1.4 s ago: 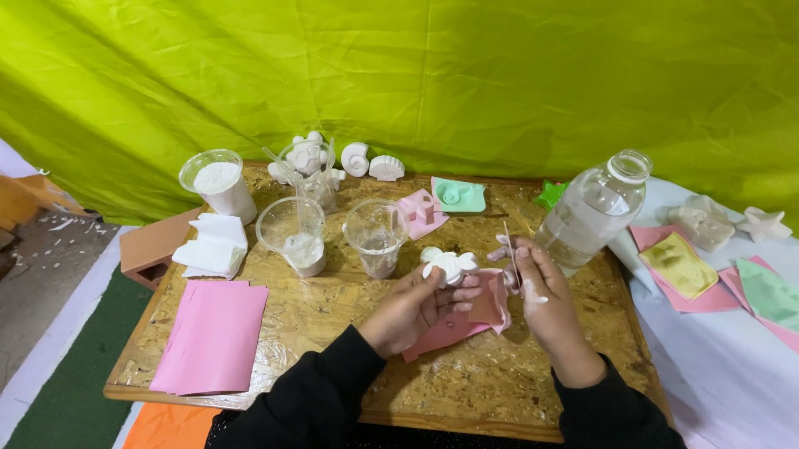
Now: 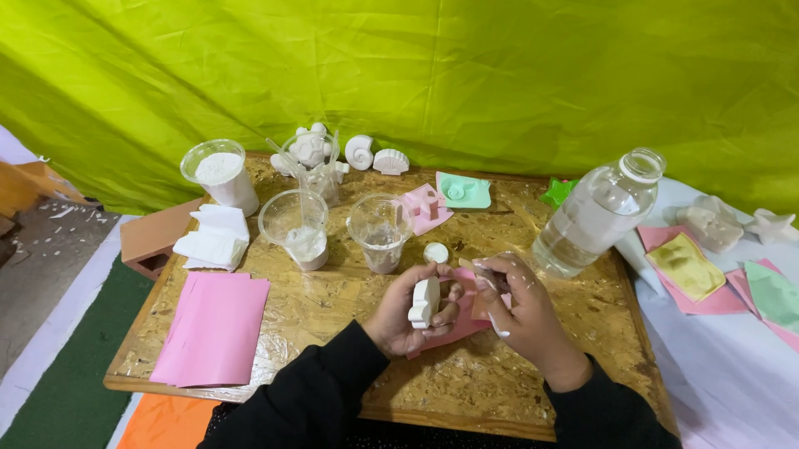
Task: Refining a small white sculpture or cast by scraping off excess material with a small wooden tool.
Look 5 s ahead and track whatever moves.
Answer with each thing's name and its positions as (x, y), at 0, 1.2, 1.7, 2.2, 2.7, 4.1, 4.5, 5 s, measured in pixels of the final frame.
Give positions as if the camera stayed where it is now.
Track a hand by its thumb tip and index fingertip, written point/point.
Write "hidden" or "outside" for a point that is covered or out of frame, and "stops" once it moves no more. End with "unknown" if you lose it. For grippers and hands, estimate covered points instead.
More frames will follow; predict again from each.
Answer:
white plaster fish cast: (424, 303) (438, 310) (445, 285) stops
small wooden stick: (488, 281) (455, 316) (453, 291) (442, 298) (442, 294) (451, 287) (445, 292) (445, 297)
left hand: (432, 262)/(450, 273) (422, 254)/(480, 279) (434, 263)/(464, 271) (435, 262)/(465, 274) stops
right hand: (480, 280)/(478, 264) (435, 341)/(445, 275) (467, 298)/(465, 292) (462, 305)/(457, 300) (460, 301)/(459, 298) (468, 294)/(466, 297) (463, 298)/(463, 302) (464, 301)/(465, 306)

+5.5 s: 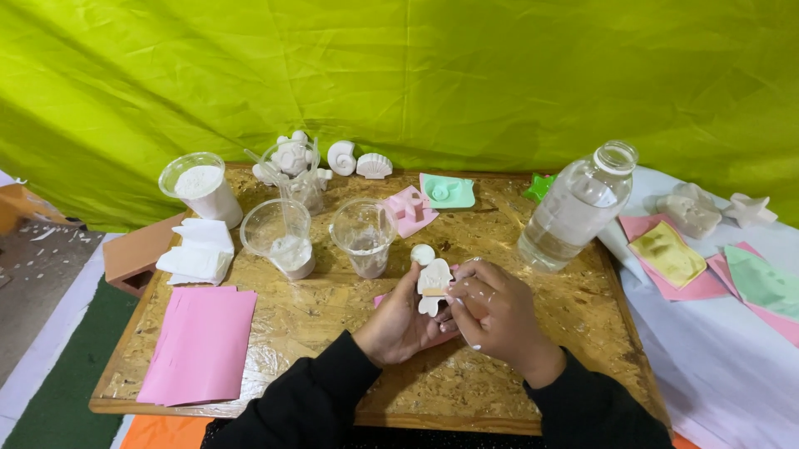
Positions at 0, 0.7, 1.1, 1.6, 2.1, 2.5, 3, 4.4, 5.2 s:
left hand: (419, 264)/(454, 281) (417, 260)/(454, 275) (411, 258)/(454, 265) (410, 258)/(451, 275) (412, 259)/(450, 275) (412, 259)/(458, 271) (415, 261)/(458, 277) (430, 274)/(454, 300) (430, 274)/(465, 293)

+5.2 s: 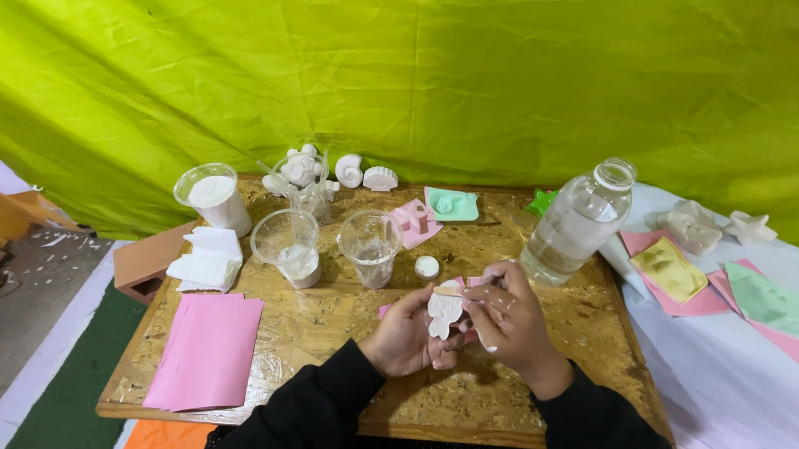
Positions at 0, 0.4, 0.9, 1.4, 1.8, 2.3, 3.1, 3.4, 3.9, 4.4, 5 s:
white plaster fish cast: (444, 308) (443, 308) (439, 305) (440, 304) (440, 307) (441, 308) (428, 286) (434, 287) (447, 301) (433, 284) (430, 288)
small wooden stick: (448, 292) (440, 300) (440, 290) (438, 296) (445, 286) (447, 283) (489, 255) (501, 262) (504, 267) (521, 263) (559, 297)
pink silicone fish mold: (460, 284) (460, 284) (460, 284) (460, 284) (460, 284) (460, 284) (460, 284) (460, 284) (489, 301) (489, 291) (522, 319)
left hand: (435, 285)/(470, 304) (434, 283)/(466, 310) (431, 281)/(465, 303) (429, 281)/(464, 304) (432, 281)/(467, 299) (431, 282)/(465, 304) (411, 268)/(447, 279) (423, 268)/(451, 282) (455, 319)/(454, 280) (439, 297)/(432, 263) (434, 290)/(434, 268)
right hand: (467, 302)/(462, 299) (467, 309)/(454, 305) (477, 300)/(452, 296) (478, 307)/(450, 298) (488, 296)/(457, 289) (492, 296)/(462, 290) (505, 265)/(495, 256) (490, 279)/(497, 261) (488, 296)/(494, 275) (496, 289)/(503, 265) (536, 307)/(546, 299)

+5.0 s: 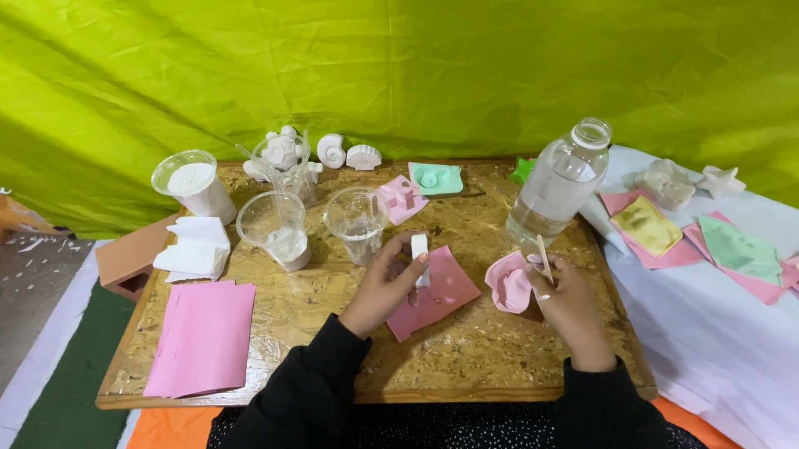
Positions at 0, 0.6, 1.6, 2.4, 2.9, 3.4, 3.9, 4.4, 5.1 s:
white plaster fish cast: (419, 258) (424, 262) (423, 273) (430, 263) (432, 266) (433, 275) (436, 270) (434, 265) (435, 264)
small wooden stick: (544, 258) (554, 264) (621, 290) (537, 359) (548, 363) (532, 350) (467, 335) (479, 323) (504, 273)
pink silicone fish mold: (511, 282) (519, 286) (568, 293) (537, 310) (548, 324) (532, 299) (468, 286) (467, 282) (483, 268)
left hand: (423, 259)/(422, 238) (427, 264)/(428, 242) (428, 255)/(430, 258) (438, 278)/(439, 254) (440, 280)/(441, 254) (436, 275)/(440, 257) (436, 276)/(442, 251) (433, 267)/(440, 249) (444, 273)/(440, 249)
right hand: (523, 269)/(532, 261) (509, 282)/(524, 262) (577, 274)/(590, 270) (540, 340)/(533, 329) (564, 368)/(543, 333) (545, 345)/(528, 310) (491, 328)/(451, 291) (474, 325)/(475, 299) (496, 277)/(502, 268)

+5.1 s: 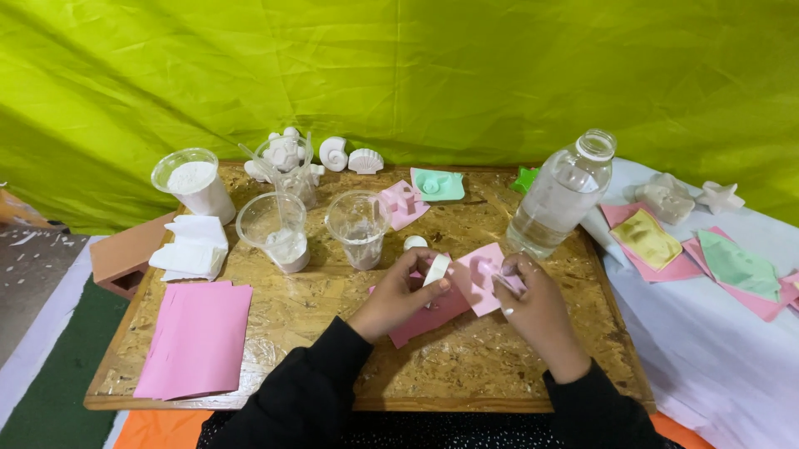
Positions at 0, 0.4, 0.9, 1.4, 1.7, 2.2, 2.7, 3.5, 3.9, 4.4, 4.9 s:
white plaster fish cast: (437, 271) (441, 274) (442, 274) (464, 279) (543, 261) (519, 261) (396, 170) (347, 178) (348, 182) stops
small wooden stick: (506, 282) (478, 211) (492, 251) (508, 270) (590, 260) (566, 256) (430, 152) (361, 152) (366, 160) (379, 159) (480, 260)
pink silicone fish mold: (484, 277) (462, 210) (470, 207) stops
left hand: (446, 280)/(442, 256) (454, 295)/(441, 251) (446, 288)/(444, 245) (467, 309)/(458, 254) (441, 292)/(438, 263) (439, 286)/(438, 265) (437, 288)/(443, 272) (457, 309)/(437, 273) (450, 296)/(434, 276) (433, 283)/(433, 270) (413, 288)/(406, 265)
right hand: (497, 286)/(504, 277) (464, 219)/(475, 214) (469, 242)/(462, 258) (477, 281)/(475, 281) (558, 267)/(557, 268) (535, 264)/(531, 266) (404, 169)/(409, 167) (347, 176)/(358, 174) (352, 177)/(365, 176) (367, 168)/(377, 179) (471, 275)/(468, 266)

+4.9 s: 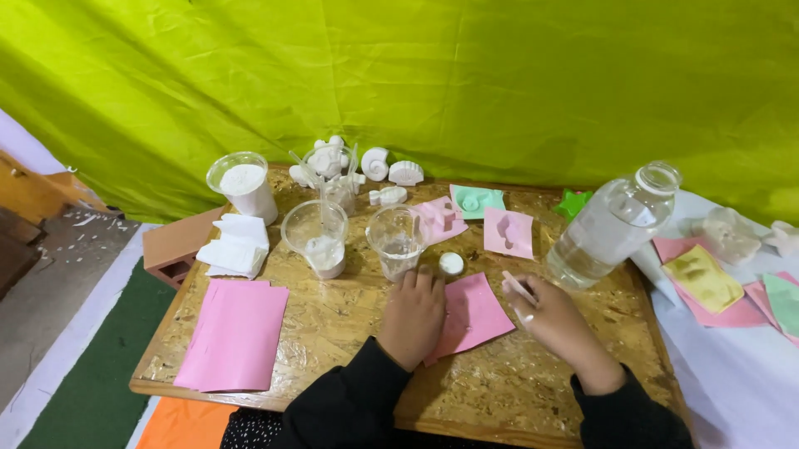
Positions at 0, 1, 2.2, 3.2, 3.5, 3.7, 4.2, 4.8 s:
small wooden stick: (518, 287) (553, 293) (563, 293) (563, 293) (564, 293) (565, 292) (637, 322) (786, 375)
small stained pink paper sheet: (469, 314) (479, 317) (487, 309) (488, 310) (490, 311) (490, 311) (543, 328) (658, 348)
white paper tissue: (236, 243) (236, 243) (209, 251) (235, 247) (203, 230) (158, 230) (301, 296) (544, 358)
left hand: (444, 307)/(439, 283) (432, 306)/(434, 291) (173, 251)/(175, 259) (229, 232)/(224, 223) (176, 219)/(169, 226) (130, 213)/(120, 214) (279, 258)/(273, 264) (557, 423)/(568, 422)
right hand: (507, 302)/(504, 291) (517, 306)/(512, 295) (529, 303)/(527, 298) (529, 301)/(526, 298) (532, 301)/(528, 297) (531, 302)/(529, 298) (593, 322)/(595, 320) (720, 363)/(719, 356)

